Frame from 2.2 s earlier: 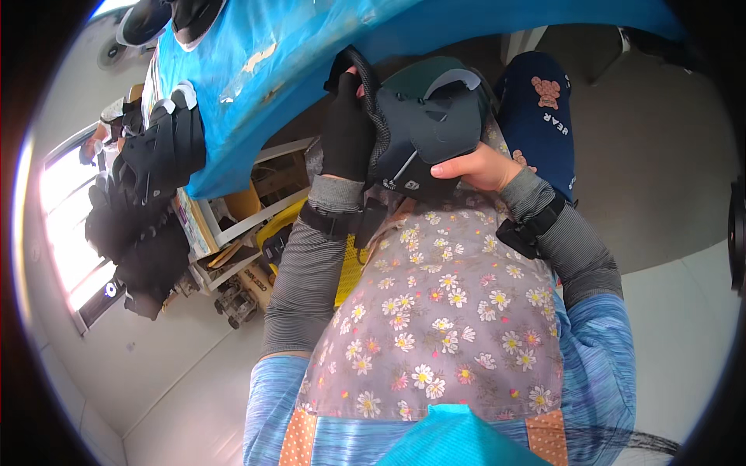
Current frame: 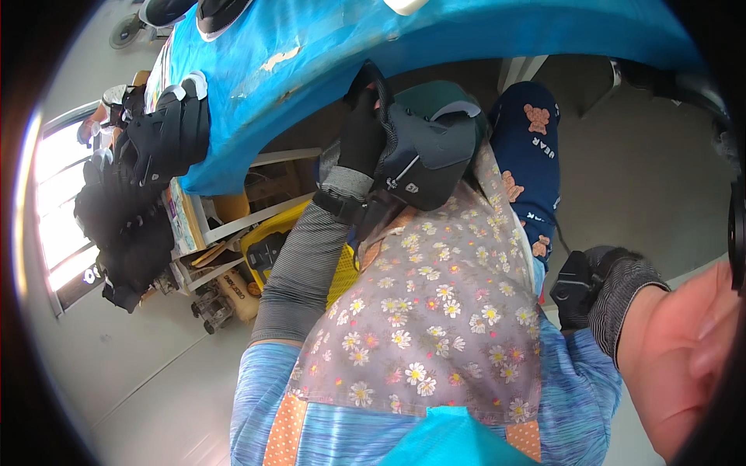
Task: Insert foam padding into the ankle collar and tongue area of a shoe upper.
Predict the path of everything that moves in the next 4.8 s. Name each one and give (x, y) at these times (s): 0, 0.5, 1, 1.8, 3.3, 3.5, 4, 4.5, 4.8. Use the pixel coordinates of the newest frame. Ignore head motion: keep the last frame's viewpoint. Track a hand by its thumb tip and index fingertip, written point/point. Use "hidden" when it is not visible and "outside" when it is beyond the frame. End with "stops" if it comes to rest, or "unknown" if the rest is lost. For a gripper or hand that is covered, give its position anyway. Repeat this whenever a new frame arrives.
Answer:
black shoe upper with mesh collar: (420, 146) (425, 146) (423, 144) (430, 143) (381, 149) (388, 152) (394, 151) stops
left hand: (387, 105)/(378, 83) (387, 97)/(384, 81) (383, 100)/(374, 81) (403, 101)/(395, 86) (355, 166)/(336, 145) (373, 180)/(361, 154) (396, 171)/(384, 147) (366, 130)/(364, 113) (378, 116)/(374, 106)

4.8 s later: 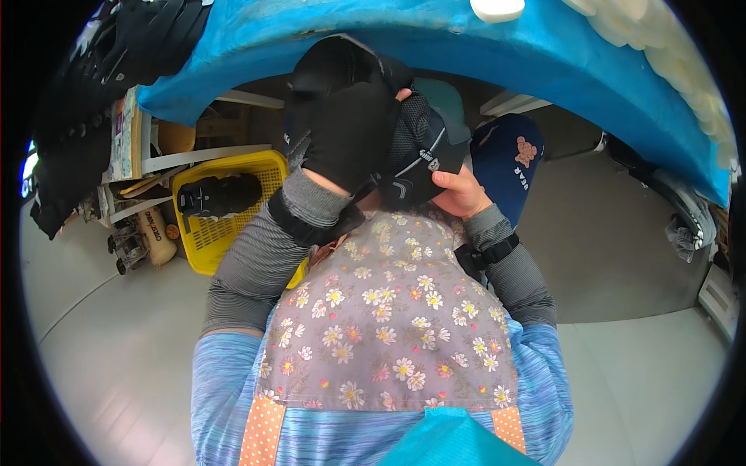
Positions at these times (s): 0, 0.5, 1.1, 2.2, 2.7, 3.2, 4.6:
black shoe upper with mesh collar: (402, 130) (407, 131) (410, 134) (416, 140) (419, 142) (413, 137) (412, 140)
left hand: (406, 95)/(402, 83) (416, 91)/(409, 73) (413, 93)/(398, 83) (419, 96)/(401, 95) (425, 97)/(404, 99) (417, 92)/(397, 93) (420, 89)/(407, 80)
right hand: (434, 170)/(417, 147) (427, 175)/(409, 147) (430, 178)/(411, 155) (423, 194)/(406, 165) (425, 193)/(408, 166) (421, 191)/(406, 163) (425, 186)/(408, 159)

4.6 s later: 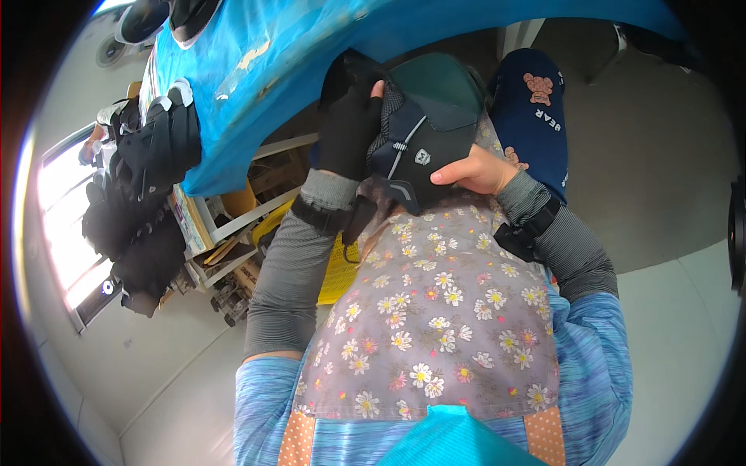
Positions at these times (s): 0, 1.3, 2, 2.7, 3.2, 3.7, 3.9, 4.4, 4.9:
black shoe upper with mesh collar: (406, 134) (405, 137) (407, 133) (406, 135) (410, 134) (408, 136) (407, 135) (393, 127) (381, 143)
left hand: (386, 83)/(376, 79) (382, 91)/(379, 91) (383, 86)/(372, 85) (381, 83)/(376, 77) (393, 86)/(388, 79) (374, 85)/(365, 77) (383, 87)/(377, 82) (356, 83)/(351, 88) (315, 113)/(332, 107)

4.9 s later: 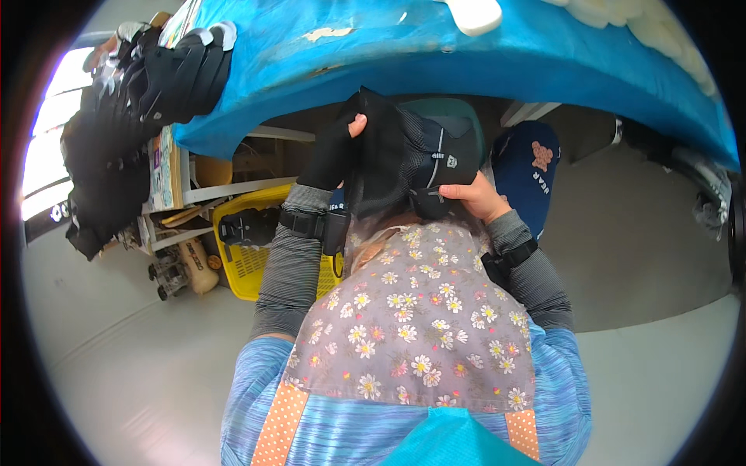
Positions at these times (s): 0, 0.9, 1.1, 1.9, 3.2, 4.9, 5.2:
black shoe upper with mesh collar: (406, 157) (394, 153) (390, 150) (398, 133) (413, 150) (421, 158) (422, 151)
left hand: (363, 108)/(376, 110) (370, 165)/(357, 153) (354, 160)/(336, 137) (394, 152)/(396, 126) (414, 130)/(412, 108) (418, 112)/(419, 103) (421, 106)/(418, 97)
right hand: (440, 186)/(432, 168) (438, 189)/(431, 170) (440, 182)/(432, 165) (454, 169)/(437, 142) (471, 168)/(444, 151) (463, 153)/(439, 146) (467, 154)/(443, 145)

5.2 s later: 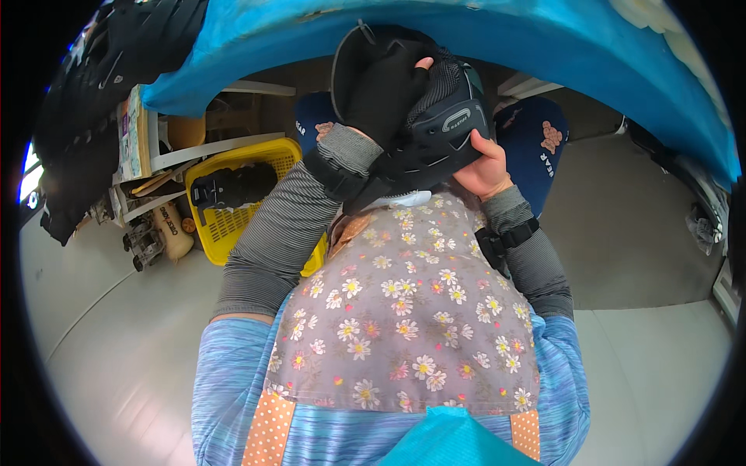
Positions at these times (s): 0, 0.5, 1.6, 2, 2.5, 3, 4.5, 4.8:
black shoe upper with mesh collar: (422, 116) (421, 117) (421, 115) (422, 107) (421, 113) (420, 102) (421, 112) (419, 102)
right hand: (473, 126)/(446, 112) (464, 131)/(444, 117) (459, 135)/(440, 119) (461, 133)/(446, 113) (460, 136)/(444, 119) (463, 136)/(447, 115) (454, 142)/(439, 123) (455, 144)/(439, 122)

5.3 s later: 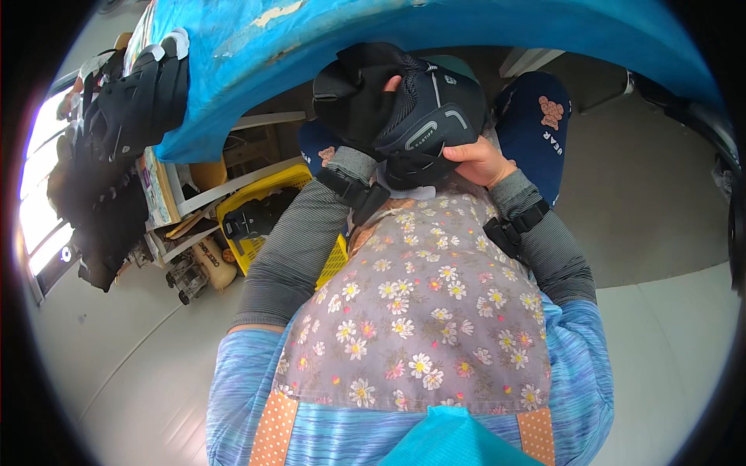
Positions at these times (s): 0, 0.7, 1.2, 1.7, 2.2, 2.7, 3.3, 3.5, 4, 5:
black shoe upper with mesh collar: (408, 114) (407, 117) (401, 116) (403, 127) (400, 113) (407, 117) (375, 137) (338, 139) (375, 69) (350, 92)
left hand: (397, 78)/(396, 71) (395, 76)/(393, 70) (389, 73)/(382, 63) (395, 78)/(394, 74) (388, 73)/(383, 65) (395, 75)/(394, 68) (329, 110)/(327, 99) (288, 109)/(275, 98) (340, 102)/(317, 78) (170, 168)/(178, 120)

